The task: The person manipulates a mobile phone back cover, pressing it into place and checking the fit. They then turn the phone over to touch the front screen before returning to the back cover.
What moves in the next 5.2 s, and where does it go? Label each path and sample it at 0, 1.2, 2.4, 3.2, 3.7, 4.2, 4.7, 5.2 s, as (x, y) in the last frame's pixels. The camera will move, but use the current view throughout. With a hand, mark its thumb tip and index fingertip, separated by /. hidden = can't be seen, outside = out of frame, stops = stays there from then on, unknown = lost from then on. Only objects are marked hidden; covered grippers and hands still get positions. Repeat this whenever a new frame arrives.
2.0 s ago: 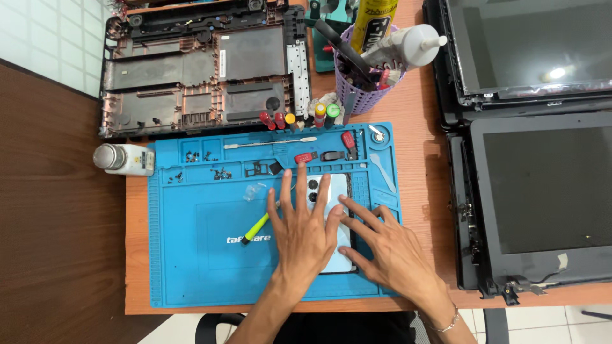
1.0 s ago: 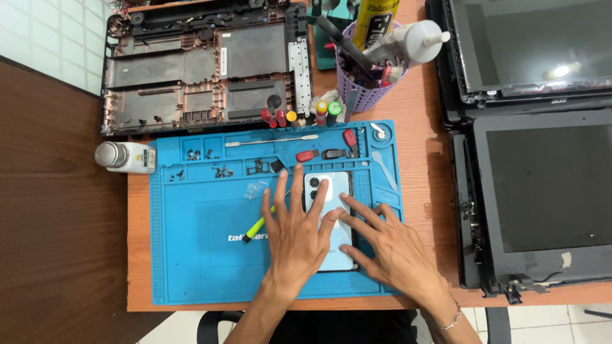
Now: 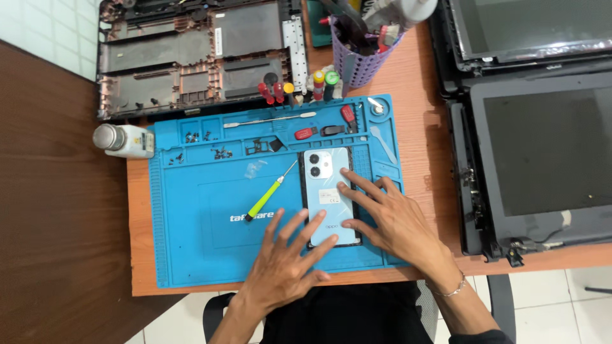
left hand: (332, 279)/(337, 240) (337, 279)/(344, 246) (330, 239)/(302, 234) (309, 235)/(303, 245) (311, 231)/(306, 237) (310, 207)/(306, 215) (316, 192)/(312, 206) (307, 177)/(303, 192)

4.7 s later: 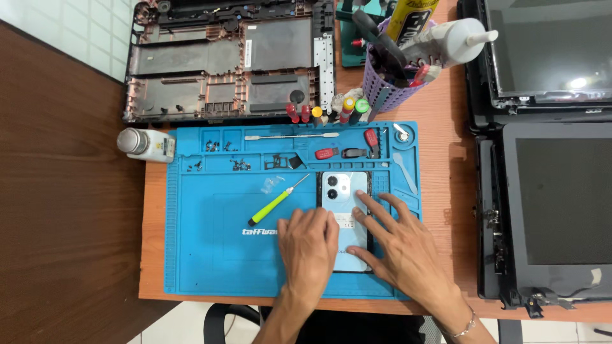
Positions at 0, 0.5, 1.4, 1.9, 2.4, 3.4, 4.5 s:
light blue smartphone: (344, 222) (344, 222) (344, 222) (344, 222) (344, 222) (346, 222) (351, 249)
left hand: (334, 215)/(328, 228) (325, 198)/(319, 214) (320, 203)/(315, 212) (321, 186)/(314, 197) (322, 173)/(315, 181) (324, 190)/(323, 169) (341, 219)/(336, 215)
right hand: (348, 252)/(358, 212) (349, 251)/(359, 213) (348, 249)/(358, 214) (347, 250)/(357, 215) (348, 250)/(357, 213) (354, 225)/(376, 192) (370, 234)/(368, 220)

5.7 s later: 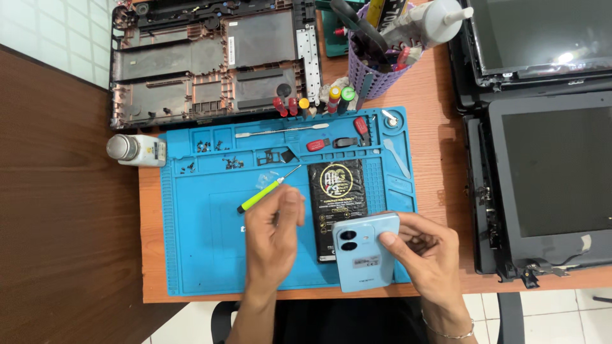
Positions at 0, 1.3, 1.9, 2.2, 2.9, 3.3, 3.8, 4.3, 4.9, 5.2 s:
light blue smartphone: (366, 254) (365, 258) (376, 230) (367, 222) (355, 210) (348, 214) stops
left hand: (304, 194)/(305, 211) (367, 217)/(323, 224) (365, 230)/(359, 233) (353, 218)/(356, 220) (341, 208)/(344, 211) (335, 211)/(341, 208) (336, 204)/(330, 198) (337, 204)/(322, 212) (342, 217)/(338, 198) (345, 239)/(340, 195)
right hand: (383, 235)/(380, 217) (366, 237)/(362, 213) (401, 192)/(390, 179) (390, 226)/(388, 166) (399, 211)/(396, 190) (375, 246)/(358, 216) (370, 233)/(371, 207) (369, 229)/(369, 197) (361, 223)/(359, 177) (366, 251)/(353, 170)

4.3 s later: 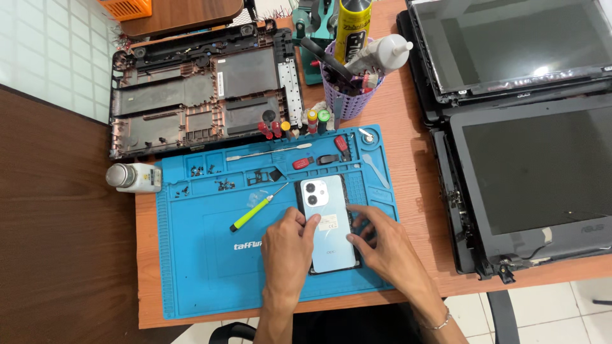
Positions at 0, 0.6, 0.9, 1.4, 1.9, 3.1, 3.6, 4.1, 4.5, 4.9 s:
black packet with gold print: (328, 224) (328, 224) (328, 224) (328, 224) (328, 224) (328, 224) (328, 224) (328, 224) (340, 234) (341, 231)
left hand: (318, 218)/(305, 226) (323, 229)/(319, 212) (327, 250)/(320, 209) (340, 280)/(323, 209) (324, 245)/(321, 211) (321, 246)/(297, 225) (323, 234)/(299, 219) (316, 234)/(304, 223) (324, 239)/(315, 228) (332, 244)/(307, 224)
right hand: (348, 239)/(347, 209) (339, 233)/(335, 191) (347, 260)/(331, 185) (359, 277)/(335, 186) (353, 285)/(335, 197) (352, 241)/(361, 211) (345, 244)/(353, 203) (342, 247)/(354, 214) (350, 233)/(345, 218) (355, 223)/(347, 219)

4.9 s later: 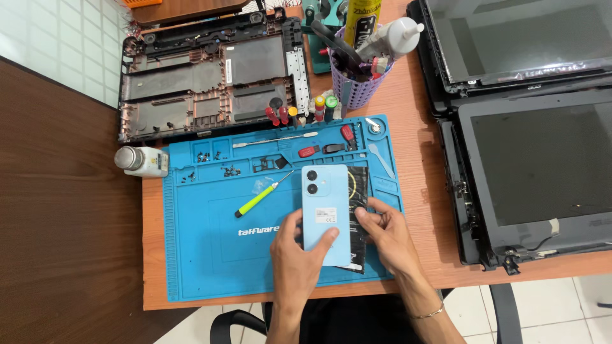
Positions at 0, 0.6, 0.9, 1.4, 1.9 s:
light blue smartphone: (326, 216) (317, 208) (331, 209) (335, 212) (335, 226)
left hand: (335, 230)/(310, 210) (315, 217)/(301, 208) (329, 228)/(324, 208) (350, 233)/(339, 210) (321, 214)/(315, 206)
right hand: (358, 211)/(350, 208) (349, 214)/(344, 203) (350, 214)/(348, 200) (346, 216)/(339, 208) (354, 218)/(344, 206)

